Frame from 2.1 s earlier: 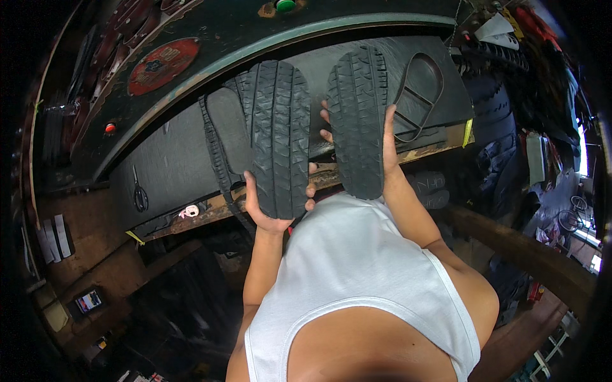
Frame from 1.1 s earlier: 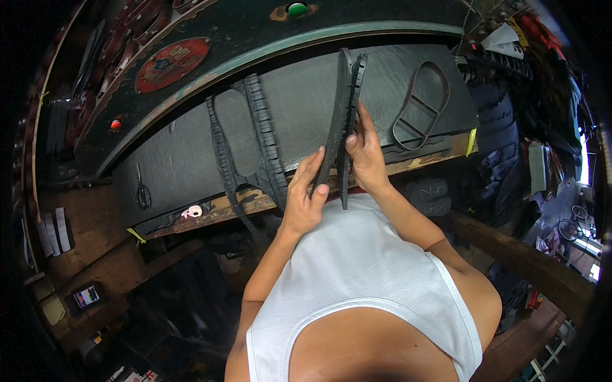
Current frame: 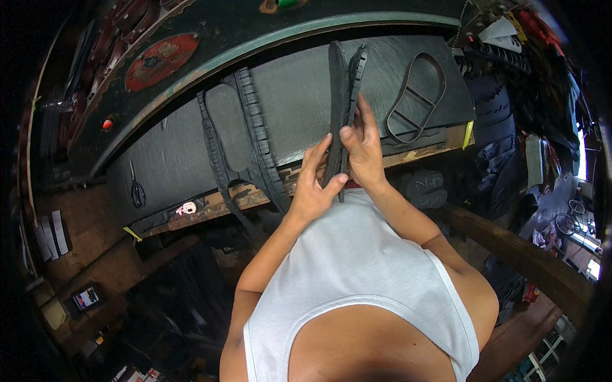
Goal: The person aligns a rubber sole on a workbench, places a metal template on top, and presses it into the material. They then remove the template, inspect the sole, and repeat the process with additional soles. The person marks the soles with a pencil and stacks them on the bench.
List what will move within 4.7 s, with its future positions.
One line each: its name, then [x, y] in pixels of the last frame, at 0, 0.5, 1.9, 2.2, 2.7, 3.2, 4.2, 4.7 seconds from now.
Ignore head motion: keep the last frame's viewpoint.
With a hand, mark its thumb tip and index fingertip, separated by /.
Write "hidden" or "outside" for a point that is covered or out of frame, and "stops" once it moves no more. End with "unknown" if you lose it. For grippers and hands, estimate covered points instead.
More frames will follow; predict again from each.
black tire-tread sole: [351, 115] [344, 118] [346, 127] [325, 129] [324, 120] [324, 110] [318, 202] [336, 202]
black tire-tread sole: [337, 113] [324, 121] [247, 129] [259, 121] [329, 120] hidden hidden hidden
left hand: [344, 176]/[329, 137] [333, 197]/[319, 150] [290, 194]/[275, 155] [294, 184]/[263, 145] [338, 184]/[309, 144] [327, 203]/[321, 175] [185, 210]/[183, 208] [190, 203]/[190, 202]
right hand: [338, 131]/[353, 95] [319, 178]/[345, 102] [376, 112]/[324, 101] [332, 111]/[327, 110] [366, 116]/[342, 110] [325, 129]/[337, 103] [358, 189]/[305, 160] [364, 196]/[327, 160]

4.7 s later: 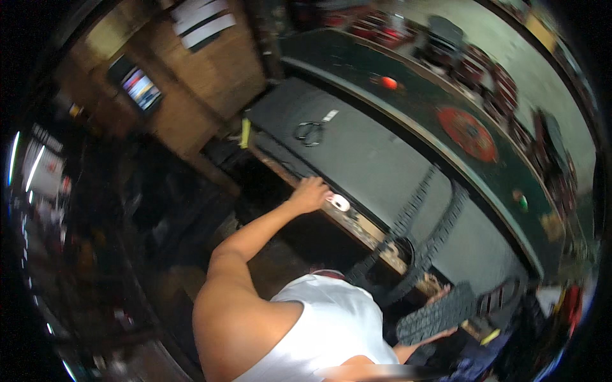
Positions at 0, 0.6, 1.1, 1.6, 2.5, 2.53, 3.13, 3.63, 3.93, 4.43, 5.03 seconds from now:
black tire-tread sole: [436, 315] [434, 311] [440, 294] [433, 287] [424, 287] [424, 286] [424, 287] [426, 288] [436, 284] [419, 213] [419, 213]
black tire-tread sole: hidden hidden hidden hidden hidden hidden hidden hidden hidden [433, 285] [419, 277]
thin yellow pencil: hidden [325, 194] [350, 186] [401, 285] [402, 280] [402, 280] [406, 281] [403, 264] [403, 269] [401, 277] [400, 286]
left hand: [329, 195]/[325, 192] [320, 193]/[322, 191] [340, 193]/[346, 189] [409, 293]/[411, 291] [413, 287]/[415, 284] [412, 287]/[414, 284] [412, 290]/[413, 288] [415, 274]/[414, 270] [406, 258]/[405, 262] [366, 186]/[362, 185] [412, 288]/[412, 286]
right hand: [458, 325]/[456, 290] [460, 320]/[458, 285] [461, 298]/[450, 264] [458, 293]/[445, 259] [452, 294]/[432, 261] [452, 294]/[433, 261] [452, 291]/[433, 258] [455, 292]/[437, 258] [459, 292]/[443, 260] [465, 293]/[453, 260] [453, 285]/[435, 252]

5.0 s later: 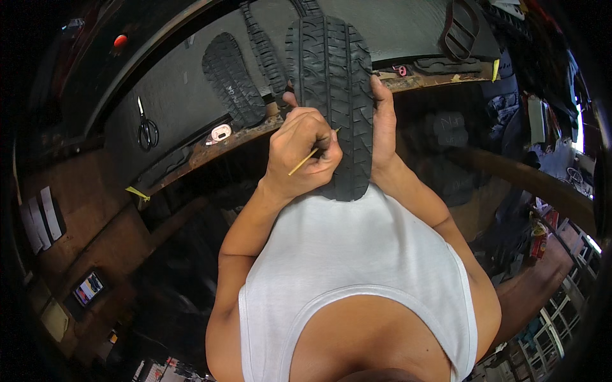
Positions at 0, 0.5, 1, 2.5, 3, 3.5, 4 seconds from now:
black tire-tread sole: [337, 107] [338, 103] [341, 101] [232, 79] stops
left hand: [331, 135]/[321, 139] [329, 131]/[319, 136] [333, 134]/[326, 144] [227, 176]/[226, 166] [261, 130]/[251, 125] [250, 160]/[242, 151] [220, 162]/[214, 152]

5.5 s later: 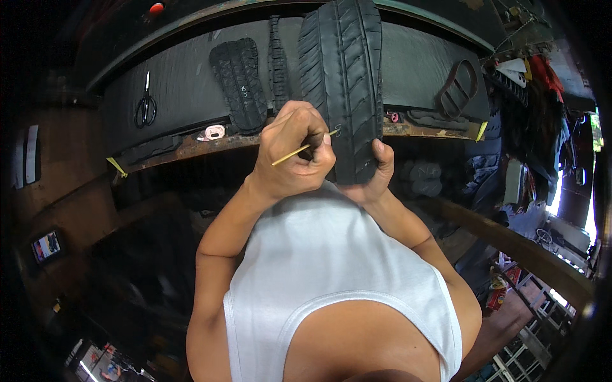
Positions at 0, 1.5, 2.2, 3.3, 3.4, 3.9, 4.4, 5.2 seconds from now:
black tire-tread sole: [346, 91] [243, 80] [243, 80] [243, 80] [243, 80] hidden hidden hidden
black tire-tread sole: hidden [356, 89] [337, 109] [324, 90] [305, 82] [244, 75] stops
thin yellow pencil: [305, 147] hidden [303, 145] [225, 142] [204, 153] [203, 196] [222, 200] [250, 149]
left hand: [319, 135]/[314, 140] [217, 102]/[215, 98] [325, 134]/[317, 136] [245, 128]/[230, 134] [215, 138]/[204, 146] [210, 180]/[205, 189] [228, 188]/[222, 195] [269, 136]/[248, 138]
right hand: [384, 140]/[335, 125] [367, 122]/[339, 102] [342, 167]/[326, 134] [334, 127]/[311, 107] [315, 111]/[297, 96] [290, 20]/[304, 0] outside [438, 66]/[371, 23]

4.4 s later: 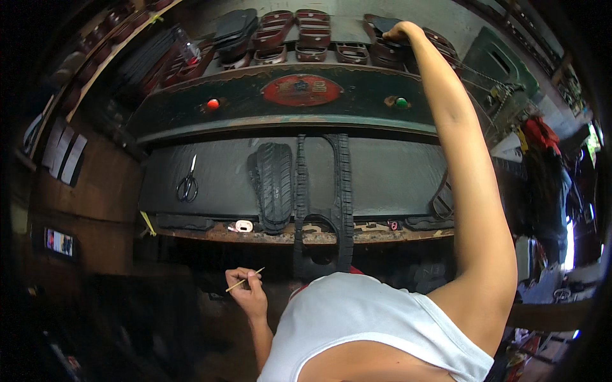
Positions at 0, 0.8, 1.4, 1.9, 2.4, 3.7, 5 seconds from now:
black tire-tread sole: [386, 26] [374, 159] [345, 207] [343, 209] [343, 210] [310, 186] [296, 190]
black tire-tread sole: hidden [411, 145] [380, 198] [375, 197] [374, 197] [355, 203] [359, 219]
thin yellow pencil: [245, 280] [278, 242] [326, 243] [321, 244] [322, 242] [263, 210] [328, 248]
left hand: [251, 272]/[246, 276] [292, 236]/[278, 235] [338, 237]/[336, 237] [337, 235]/[332, 238] [337, 235]/[332, 237] [278, 192]/[278, 187] [344, 239]/[340, 244]
right hand: [376, 38]/[392, 35] [413, 181]/[367, 154] [383, 238]/[350, 224] [382, 228]/[348, 214] [381, 226]/[349, 214] [358, 222]/[333, 212] [389, 207]/[343, 198]

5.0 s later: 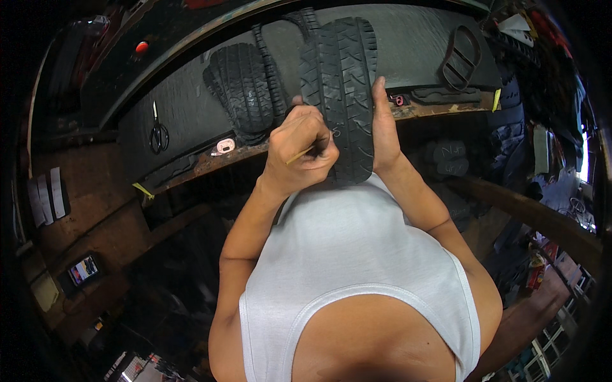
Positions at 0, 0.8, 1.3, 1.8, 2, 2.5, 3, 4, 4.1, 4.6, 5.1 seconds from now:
black tire-tread sole: [343, 100] [337, 101] [243, 80] [259, 71] [260, 67] [256, 67] [218, 70] [238, 100] [233, 100] hidden hidden
thin yellow pencil: [307, 150] [281, 150] [210, 171] [233, 139] [239, 128] hidden hidden hidden hidden hidden hidden
left hand: [327, 132]/[321, 141] [300, 132]/[290, 143] [217, 157]/[212, 160] [245, 129]/[249, 134] [249, 126]/[252, 137] [261, 93]/[243, 108] [232, 112]/[199, 103] [239, 135]/[200, 132] [235, 136]/[202, 129] [253, 145]/[240, 128] [249, 141]/[228, 131]
right hand: [381, 78]/[315, 79] [375, 72]/[312, 80] [251, 66]/[258, 58] [263, 80]/[285, 53] [267, 78]/[286, 53] [268, 79]/[282, 59] [259, 81]/[266, 52] [250, 69]/[223, 47] [249, 69]/[223, 49] [271, 74]/[263, 70] [257, 96]/[259, 72]

